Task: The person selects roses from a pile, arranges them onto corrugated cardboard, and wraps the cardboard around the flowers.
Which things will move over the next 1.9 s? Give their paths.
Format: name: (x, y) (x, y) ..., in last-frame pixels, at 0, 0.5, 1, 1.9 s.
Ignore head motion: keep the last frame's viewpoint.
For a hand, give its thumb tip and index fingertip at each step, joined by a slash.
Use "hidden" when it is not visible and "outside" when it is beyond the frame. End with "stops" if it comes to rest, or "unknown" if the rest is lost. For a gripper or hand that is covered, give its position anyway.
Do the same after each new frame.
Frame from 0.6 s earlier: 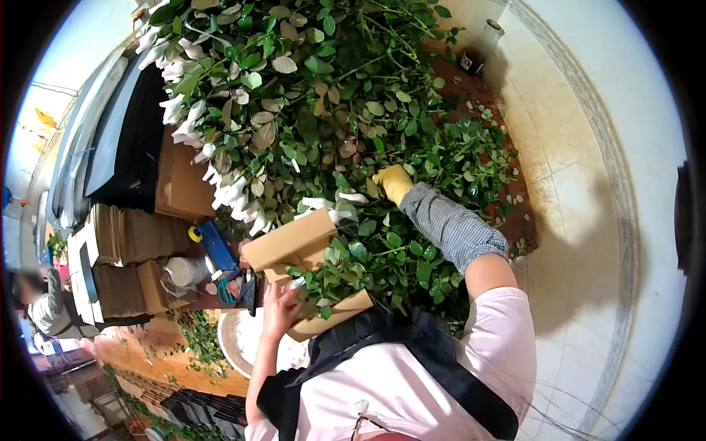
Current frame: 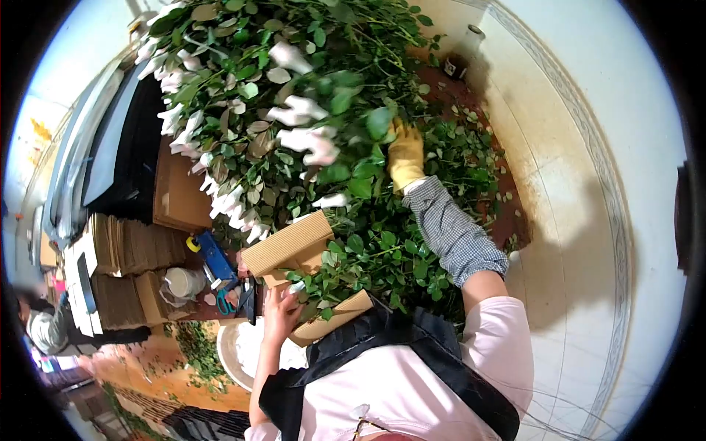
bunch of leafy roses with white-netted buds: (370, 127) (356, 192) (349, 199) hidden
right hand: (391, 145)/(391, 125) (379, 205)/(375, 187) (378, 171)/(367, 166) (361, 185)/(342, 172)

